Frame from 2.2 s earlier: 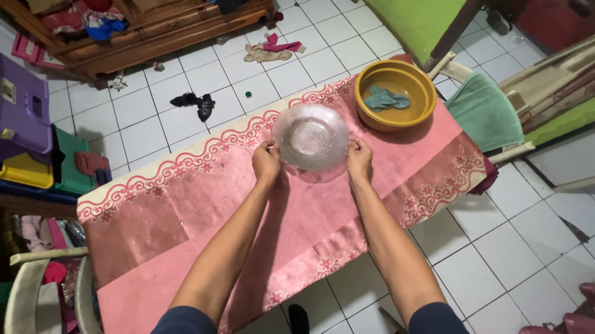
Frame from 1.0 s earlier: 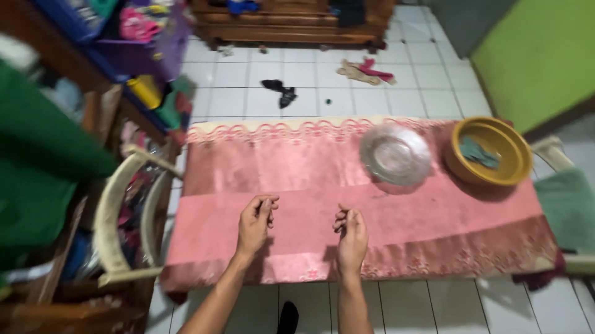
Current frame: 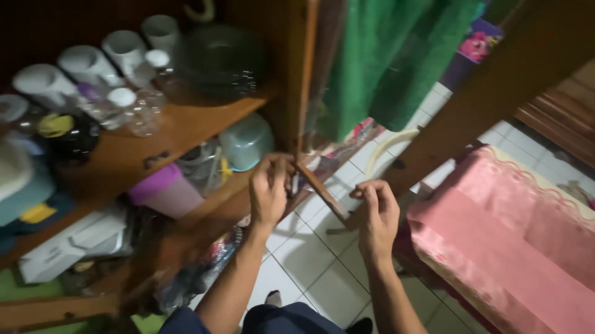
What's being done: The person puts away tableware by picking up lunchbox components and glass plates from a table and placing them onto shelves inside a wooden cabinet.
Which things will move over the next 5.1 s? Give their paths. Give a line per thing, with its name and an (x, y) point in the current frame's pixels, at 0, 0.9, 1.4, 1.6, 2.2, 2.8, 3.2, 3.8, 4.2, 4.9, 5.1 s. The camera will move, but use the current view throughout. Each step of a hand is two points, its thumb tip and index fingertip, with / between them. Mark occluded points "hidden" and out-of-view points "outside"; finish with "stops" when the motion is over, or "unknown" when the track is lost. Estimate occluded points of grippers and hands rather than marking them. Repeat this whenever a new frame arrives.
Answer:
clear glass plate with heart and diamond pattern: (219, 58) (223, 47) (219, 50) (222, 62) (323, 193) outside outside outside outside outside outside
left hand: (284, 160)/(290, 161) (201, 63)/(203, 73) (184, 65)/(181, 69) (186, 81)/(178, 87) (264, 177)/(254, 181) (493, 276)/(482, 275) (591, 298)/(589, 301) outside outside outside (581, 258)/(578, 261)
right hand: (369, 187)/(359, 189) (279, 98)/(274, 109) (278, 98)/(273, 104) (296, 97)/(282, 92) (406, 248)/(392, 246) outside outside outside outside outside outside

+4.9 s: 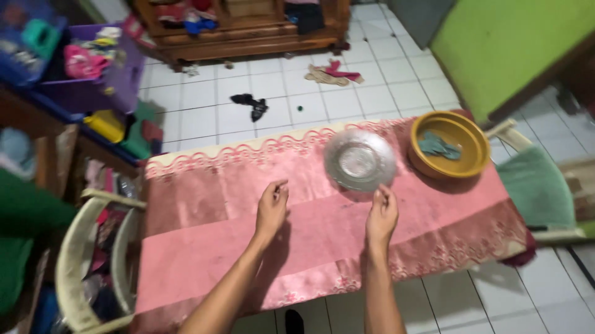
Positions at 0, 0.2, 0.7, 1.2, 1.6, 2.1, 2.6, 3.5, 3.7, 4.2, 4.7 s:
clear glass plate with swirled rim and starburst center: outside outside outside outside outside outside outside outside outside outside (368, 212)
left hand: (286, 190)/(287, 183) (226, 226)/(234, 223) outside outside outside outside outside outside outside (216, 312)/(221, 294) (316, 206)/(318, 194)
right hand: (379, 191)/(379, 184) (329, 217)/(325, 210) (126, 332)/(121, 327) outside outside outside outside outside outside outside/(364, 316) (413, 226)/(417, 211)

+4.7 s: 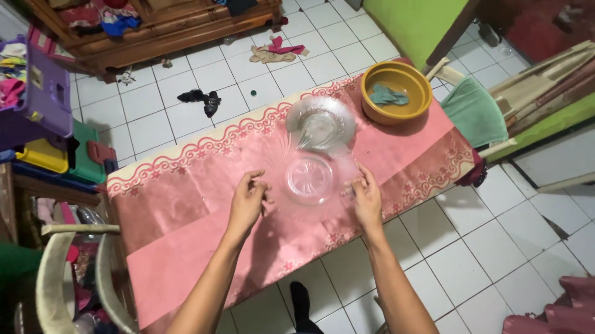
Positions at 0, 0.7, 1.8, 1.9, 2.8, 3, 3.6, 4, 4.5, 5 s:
clear glass plate with swirled rim and starburst center: (308, 176) (319, 126) (310, 115) stops
left hand: (263, 184)/(263, 172) (282, 131)/(281, 123) (233, 184)/(233, 174) (204, 204)/(205, 193) outside outside outside outside outside outside
right hand: (355, 179)/(356, 165) (352, 130)/(352, 119) (316, 161)/(315, 151) (295, 173)/(290, 164) outside outside outside outside outside outside

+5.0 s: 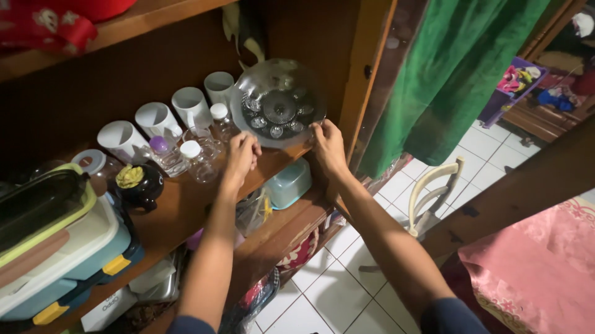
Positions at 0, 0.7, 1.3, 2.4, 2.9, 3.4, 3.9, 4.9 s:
clear glass plate with oval medallion pattern: (278, 105) (415, 235) outside outside outside outside stops
left hand: (252, 137)/(256, 144) (328, 236)/(331, 222) (559, 327)/(566, 310) outside outside outside outside (345, 203)/(347, 198)
right hand: (315, 125)/(311, 129) (469, 280)/(460, 266) outside outside outside outside outside (434, 220)/(421, 215)

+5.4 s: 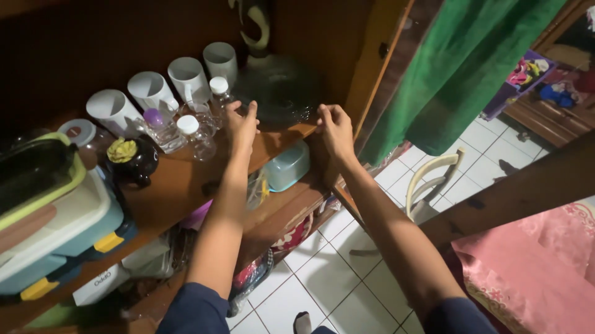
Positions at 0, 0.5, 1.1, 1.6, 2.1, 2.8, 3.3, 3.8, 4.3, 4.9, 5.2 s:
scalloped glass plate with leaf pattern: (276, 90) (275, 84) (275, 74) (317, 136) (515, 303) outside outside outside outside outside outside
left hand: (255, 103)/(241, 101) (250, 101)/(241, 92) (243, 104)/(233, 89) (257, 167)/(250, 145) (393, 267)/(403, 240) outside outside outside outside outside outside
right hand: (322, 105)/(319, 111) (314, 99)/(321, 95) (317, 95)/(327, 88) (379, 170)/(374, 150) outside outside outside outside outside outside outside

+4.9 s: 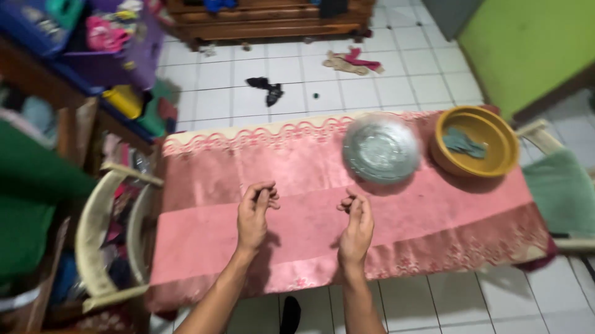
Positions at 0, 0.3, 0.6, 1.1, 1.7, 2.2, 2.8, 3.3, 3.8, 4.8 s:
clear glass plate with heart and diamond pattern: hidden hidden hidden outside outside outside outside hidden outside (335, 235)
left hand: (266, 191)/(272, 184) (161, 259)/(172, 248) outside outside outside outside outside outside outside (277, 216)/(280, 199)
right hand: (359, 202)/(348, 192) (261, 236)/(248, 228) (128, 319)/(120, 305) outside outside outside outside outside outside (390, 261)/(395, 240)

